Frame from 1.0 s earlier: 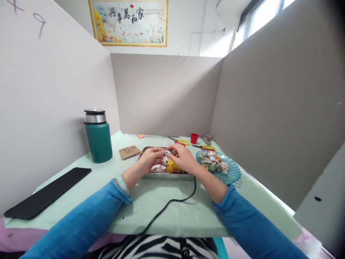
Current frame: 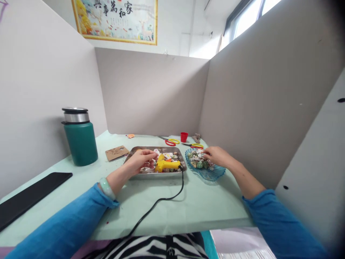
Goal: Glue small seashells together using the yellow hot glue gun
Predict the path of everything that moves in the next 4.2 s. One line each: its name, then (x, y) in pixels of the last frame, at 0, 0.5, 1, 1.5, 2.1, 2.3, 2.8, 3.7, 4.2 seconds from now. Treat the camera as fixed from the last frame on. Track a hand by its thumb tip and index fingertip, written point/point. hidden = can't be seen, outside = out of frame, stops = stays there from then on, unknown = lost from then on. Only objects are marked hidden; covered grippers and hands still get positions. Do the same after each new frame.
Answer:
blue glass dish of shell ornaments: (204, 165) (204, 165) (204, 163) (206, 161) (161, 149) (147, 153) (137, 160) (138, 161) (140, 162)
left hand: (159, 155)/(157, 157) (159, 155)/(158, 158) (160, 156)/(158, 158) (159, 155)/(158, 158) (155, 154)/(157, 160) (142, 160)/(145, 162) (124, 163)/(123, 164) (132, 168)/(129, 183) (125, 170)/(125, 182)

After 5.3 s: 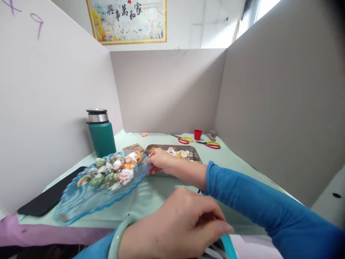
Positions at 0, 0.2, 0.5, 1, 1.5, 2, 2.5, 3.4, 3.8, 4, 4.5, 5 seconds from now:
yellow hot glue gun: (182, 164) (182, 164) (182, 164) (182, 164) (183, 161) (183, 158) (194, 136) (186, 145) (186, 146) (186, 147) (189, 140) (182, 142)
blue glass dish of shell ornaments: (105, 182) (88, 200) (92, 201) (94, 199) (94, 199) (94, 199) hidden hidden hidden hidden hidden hidden
small seashell piece: hidden hidden hidden hidden hidden hidden hidden hidden hidden hidden (166, 154) (174, 152)
left hand: (230, 229)/(230, 233) (239, 242)/(240, 245) (241, 253)/(243, 255) (234, 242)/(235, 246) (199, 154)/(199, 158) (183, 140)/(182, 143) (160, 145)/(161, 146) (162, 162)/(164, 161) (161, 156)/(163, 156) (159, 155)/(159, 155) (170, 153)/(167, 154) (175, 153)/(173, 155)
right hand: (144, 164)/(144, 163) (135, 175)/(134, 174) (133, 179)/(132, 179) (140, 177)/(138, 177) unknown

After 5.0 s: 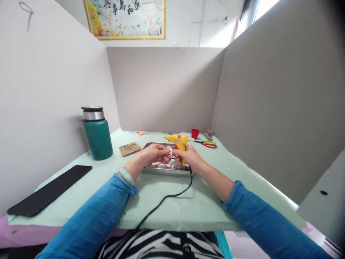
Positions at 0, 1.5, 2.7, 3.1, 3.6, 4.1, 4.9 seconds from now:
small seashell piece: (170, 151) (173, 149) (164, 140) stops
left hand: (171, 152)/(170, 154) (173, 151)/(172, 151) (165, 141)/(164, 141) stops
right hand: (173, 151)/(175, 148) (176, 148)/(179, 144) (178, 152)/(179, 152) stops

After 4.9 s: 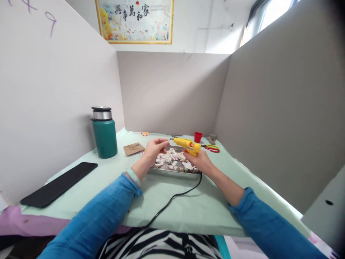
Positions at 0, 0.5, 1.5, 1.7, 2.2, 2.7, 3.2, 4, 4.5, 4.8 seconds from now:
yellow hot glue gun: (189, 145) (190, 139) (187, 140) (187, 140) (188, 140) (184, 147) (183, 149) stops
small seashell piece: (170, 140) (180, 147) (179, 148) (178, 148) (178, 148) (165, 137) stops
left hand: (170, 143)/(168, 142) (179, 149)/(178, 149) (179, 149)/(177, 150) (178, 150)/(176, 151) (176, 148)/(174, 148) (166, 138)/(165, 137) stops
right hand: (184, 154)/(184, 153) (180, 147)/(182, 146) (180, 149)/(183, 152) (180, 149)/(182, 152) (182, 148)/(183, 148) (182, 153)/(184, 154) (184, 154)/(183, 154) stops

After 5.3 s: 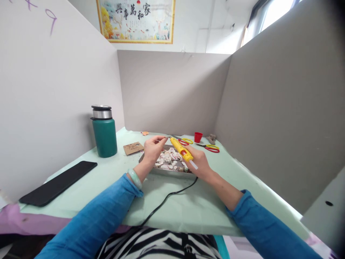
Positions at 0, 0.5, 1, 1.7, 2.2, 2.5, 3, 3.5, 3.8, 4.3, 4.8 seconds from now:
yellow hot glue gun: (182, 149) (179, 151) (180, 150) (178, 152) (179, 151) (178, 152) (183, 148) (184, 151) (185, 151) (186, 154) (188, 145)
small seashell piece: (168, 137) (167, 139) (167, 138) (167, 138) (166, 138) (166, 138) (164, 139) (158, 145) (155, 146) (156, 157) (167, 146)
left hand: (167, 139)/(166, 140) (167, 140)/(167, 141) (166, 140)/(166, 140) (167, 139)/(166, 140) (166, 138)/(165, 139) (167, 139)/(166, 140) (163, 140)/(163, 140) (158, 145)/(156, 146) (156, 147)/(153, 148) (155, 161)/(154, 161) (167, 147)/(166, 147)
right hand: (184, 157)/(181, 153) (183, 158)/(179, 153) (183, 158)/(180, 152) (182, 157)/(179, 152) (182, 158)/(179, 152) (182, 159)/(179, 153) (184, 156)/(183, 153) (185, 156)/(183, 153) (188, 156)/(186, 155) (189, 160)/(190, 160) (187, 152)/(186, 149)

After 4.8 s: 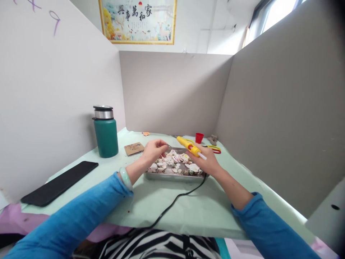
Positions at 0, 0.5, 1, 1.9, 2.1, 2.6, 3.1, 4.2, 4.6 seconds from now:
yellow hot glue gun: (189, 146) (180, 155) (178, 156) (179, 155) (179, 156) (178, 156) (178, 156) (188, 147) (188, 148)
left hand: (168, 148)/(167, 148) (167, 145)/(165, 145) (166, 144)/(164, 145) (166, 143)/(163, 144) (165, 143)/(163, 144) (167, 144)/(164, 145) (165, 143)/(162, 144) (166, 143)/(164, 142) (167, 145)/(165, 143)
right hand: (189, 153)/(188, 150) (186, 162)/(182, 158) (184, 164)/(180, 158) (184, 164)/(180, 158) (185, 164)/(181, 158) (184, 163)/(180, 158) (185, 163)/(180, 157) (183, 158)/(182, 157) (183, 158)/(183, 157)

